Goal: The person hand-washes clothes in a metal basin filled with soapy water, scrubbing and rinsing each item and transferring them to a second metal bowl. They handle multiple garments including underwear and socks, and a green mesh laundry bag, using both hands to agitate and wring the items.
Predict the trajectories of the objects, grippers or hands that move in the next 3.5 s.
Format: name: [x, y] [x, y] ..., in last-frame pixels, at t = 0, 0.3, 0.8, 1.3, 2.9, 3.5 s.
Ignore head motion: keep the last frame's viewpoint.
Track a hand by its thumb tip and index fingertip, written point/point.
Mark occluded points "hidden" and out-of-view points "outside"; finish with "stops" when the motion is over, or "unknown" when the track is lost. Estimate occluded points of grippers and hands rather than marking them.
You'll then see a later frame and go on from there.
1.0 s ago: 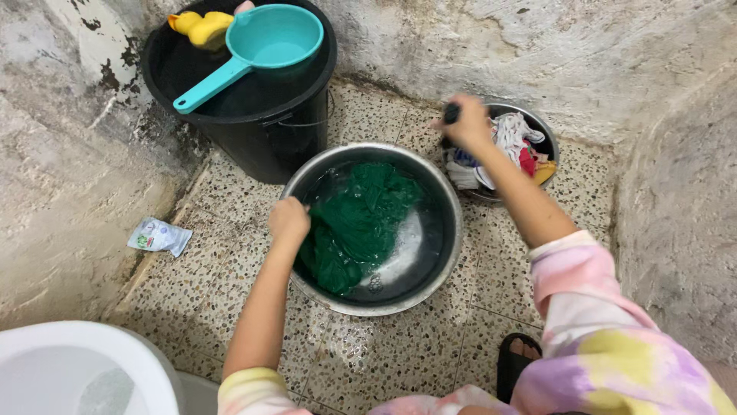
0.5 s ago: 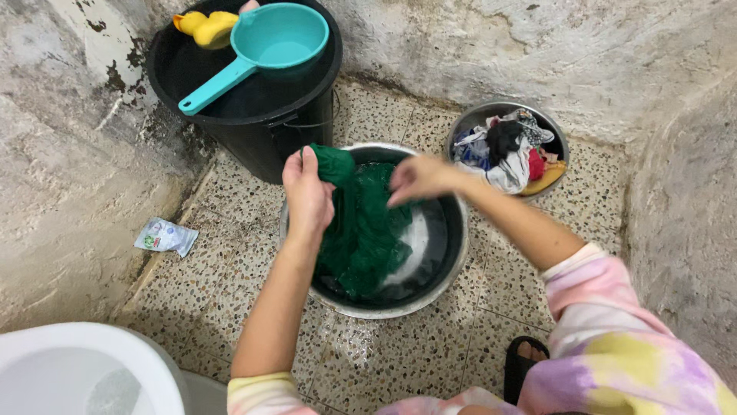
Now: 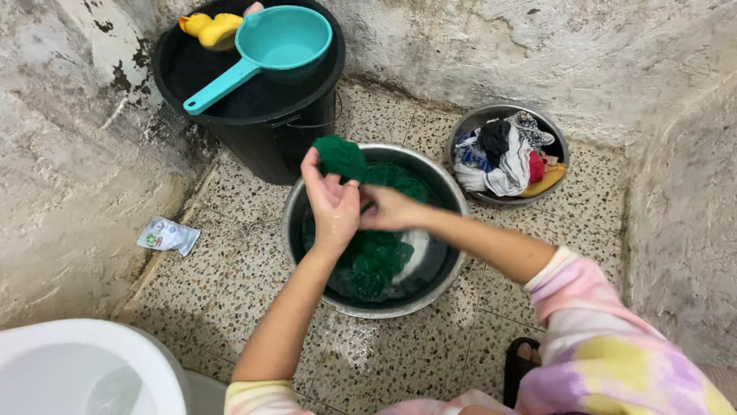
green cloth: [363, 225] [356, 220] [371, 228] [379, 215] [366, 87] [380, 201]
left hand: [351, 183]/[317, 144] [308, 182]/[283, 157] [332, 254]/[335, 233] [357, 256]/[353, 235] [288, 97]/[300, 48] [385, 254]/[369, 212]
right hand: [359, 216]/[356, 200] [373, 202]/[373, 182] [411, 256]/[392, 225] [386, 261]/[375, 231] unknown

